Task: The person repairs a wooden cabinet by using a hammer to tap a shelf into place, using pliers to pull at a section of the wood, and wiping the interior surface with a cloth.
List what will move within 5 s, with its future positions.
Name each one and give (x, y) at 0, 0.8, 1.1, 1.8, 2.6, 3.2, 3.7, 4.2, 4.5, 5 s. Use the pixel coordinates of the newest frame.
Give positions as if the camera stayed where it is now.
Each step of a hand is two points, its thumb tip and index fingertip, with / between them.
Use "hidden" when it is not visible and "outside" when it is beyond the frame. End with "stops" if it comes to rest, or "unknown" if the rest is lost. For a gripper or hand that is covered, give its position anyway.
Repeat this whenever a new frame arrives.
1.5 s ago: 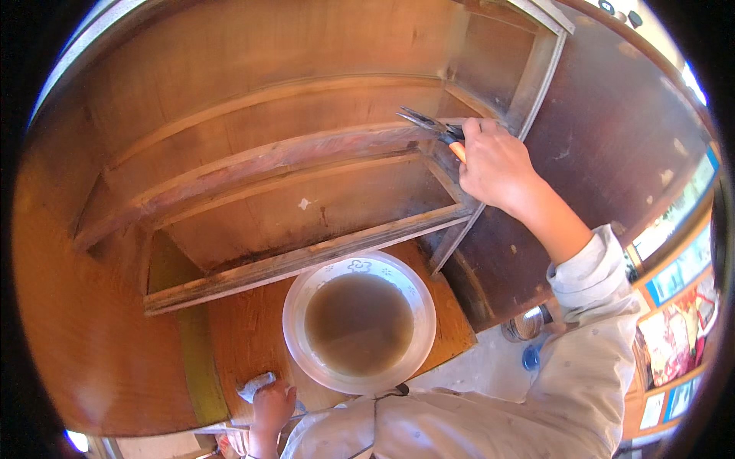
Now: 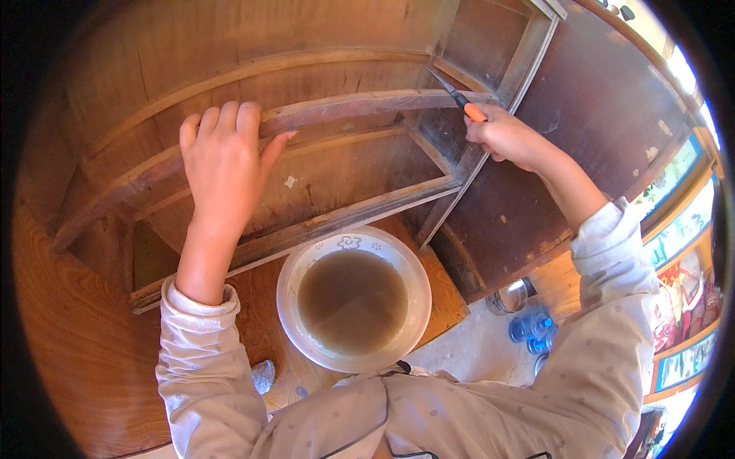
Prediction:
orange-handled needle-nose pliers: (463, 102) (440, 98) (440, 98) (457, 108) (445, 100) (436, 95) (439, 93) (360, 106) (332, 114) (321, 112)
right hand: (470, 134)/(474, 128) (458, 123)/(462, 108) (451, 126)/(456, 124) (472, 136)/(477, 115) (457, 125)/(455, 110) (453, 122)/(462, 105) (454, 120)/(454, 116) (381, 136)/(401, 115) (356, 146)/(373, 119) (349, 150)/(363, 121)

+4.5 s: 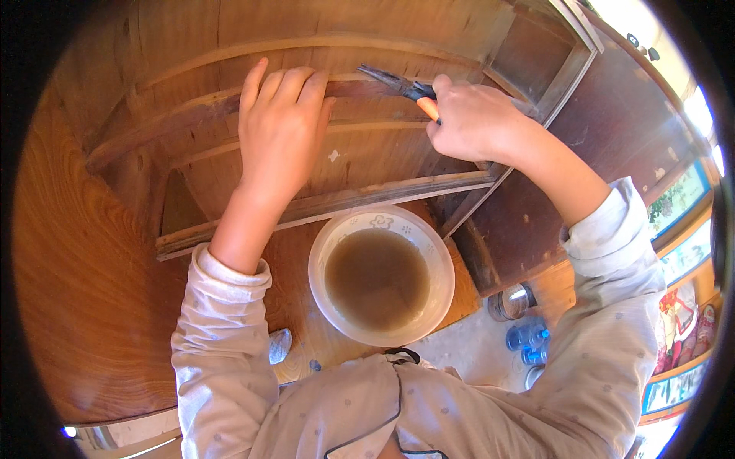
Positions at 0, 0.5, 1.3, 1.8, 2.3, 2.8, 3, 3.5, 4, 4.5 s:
orange-handled needle-nose pliers: (417, 93) (410, 89) (407, 92) (411, 90) (415, 92) (446, 112) (447, 112) (454, 115) (445, 108) (444, 113)
left hand: (327, 102)/(325, 76) (350, 69)/(359, 53) (378, 81)/(384, 48) (360, 72)/(364, 67) (354, 71)/(359, 67) (353, 74)/(357, 69) (353, 76)/(356, 72) (359, 95)/(348, 87) stops
right hand: (437, 123)/(449, 105) (433, 124)/(441, 105) (418, 116)/(437, 109) (426, 119)/(431, 107) (433, 120)/(449, 104) (462, 141)/(478, 121) (461, 138)/(479, 118) (462, 144)/(477, 141) (461, 134)/(478, 118) (459, 137)/(475, 125)

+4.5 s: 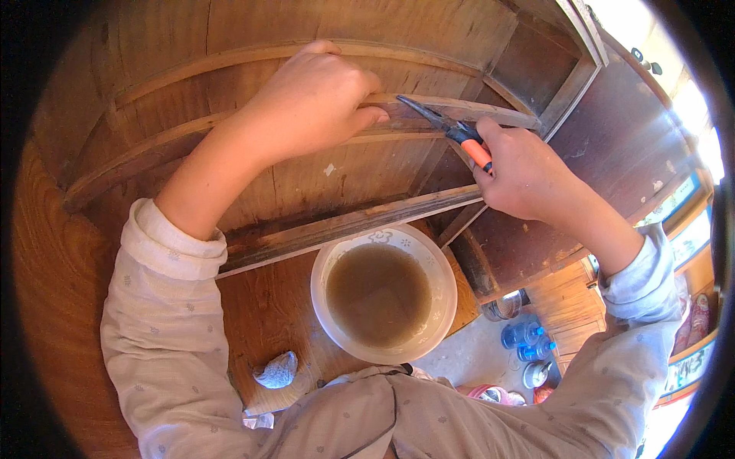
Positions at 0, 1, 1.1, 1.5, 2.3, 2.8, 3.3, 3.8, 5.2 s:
orange-handled needle-nose pliers: (462, 134) (405, 179) (373, 218) (370, 346) (442, 373) (424, 392) outside (121, 394) hidden
left hand: (377, 119)/(361, 102) (353, 198)/(365, 155) (331, 241)/(340, 208) (350, 360)/(347, 349) (435, 381)/(429, 374) (419, 406)/(408, 392) outside (122, 392)/(111, 382) (215, 264)/(216, 260)
right hand: (478, 161)/(493, 147) (417, 217)/(418, 170) (391, 252)/(391, 203) (379, 367)/(378, 347) (449, 385)/(438, 377) (434, 396)/(425, 403) (332, 435)/(326, 433) (320, 436)/(316, 432) outside

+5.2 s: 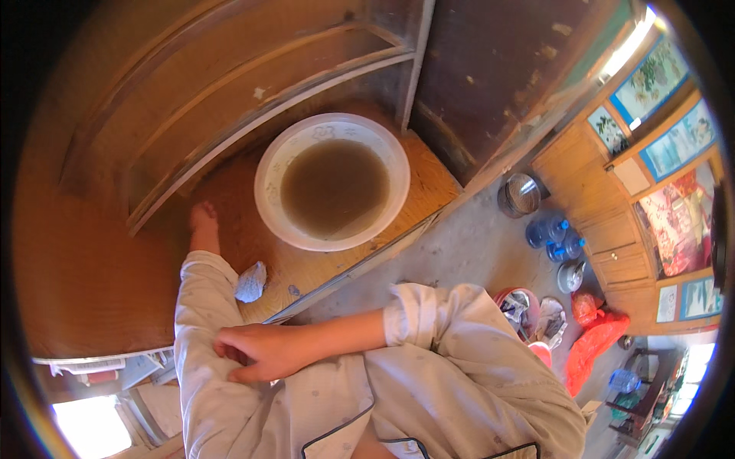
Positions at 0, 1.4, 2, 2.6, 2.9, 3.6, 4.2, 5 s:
grey wiping cloth: (250, 282) (250, 282) (250, 282) (250, 282) (261, 269) (297, 249) (283, 274) (261, 193)
white basin of murky water: (332, 182) (332, 182) (332, 182) (332, 182) (343, 181) (346, 182) stops
left hand: (207, 199)/(208, 196) (509, 279)/(500, 276) (548, 289)/(539, 289) (309, 306)/(302, 301) (275, 274)/(255, 259) (318, 242)/(312, 232) (277, 268)/(278, 269) (272, 206)/(275, 190)
right hand: (236, 366)/(232, 350) (438, 155)/(437, 153) (472, 179)/(472, 180) (434, 200)/(421, 210) (395, 204)/(391, 205) (416, 205)/(411, 203) (415, 203)/(411, 206) (419, 213)/(413, 209)

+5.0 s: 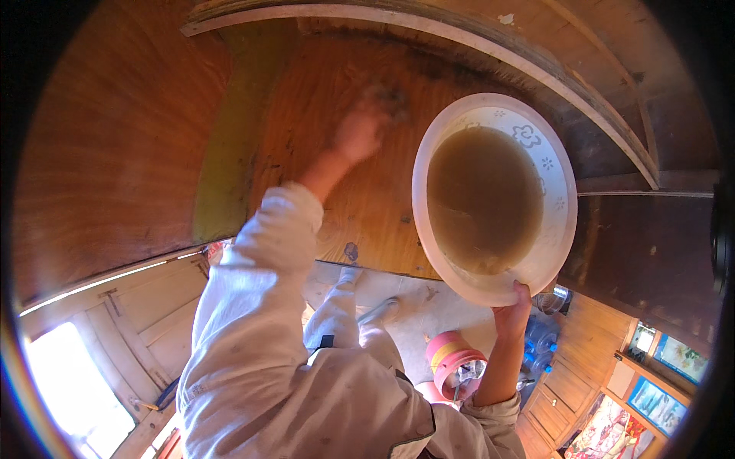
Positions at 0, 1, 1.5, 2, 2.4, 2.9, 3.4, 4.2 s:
grey wiping cloth: (382, 106) (297, 188) (360, 62) (392, 133) (321, 259) (484, 387) (529, 378) (608, 339)
left hand: (381, 129)/(399, 115) (319, 199)/(316, 178) (383, 63)/(377, 52) (402, 172)/(414, 161) (321, 276)/(322, 264) (479, 368)/(476, 365) (528, 360)/(519, 358) (650, 333)/(653, 327)
right hand: (518, 282)/(512, 266) (520, 270)/(508, 259) (511, 288)/(503, 273) (513, 281)/(503, 266) (499, 295)/(483, 285) (488, 382)/(477, 367) (532, 383)/(523, 376) (609, 344)/(603, 336)

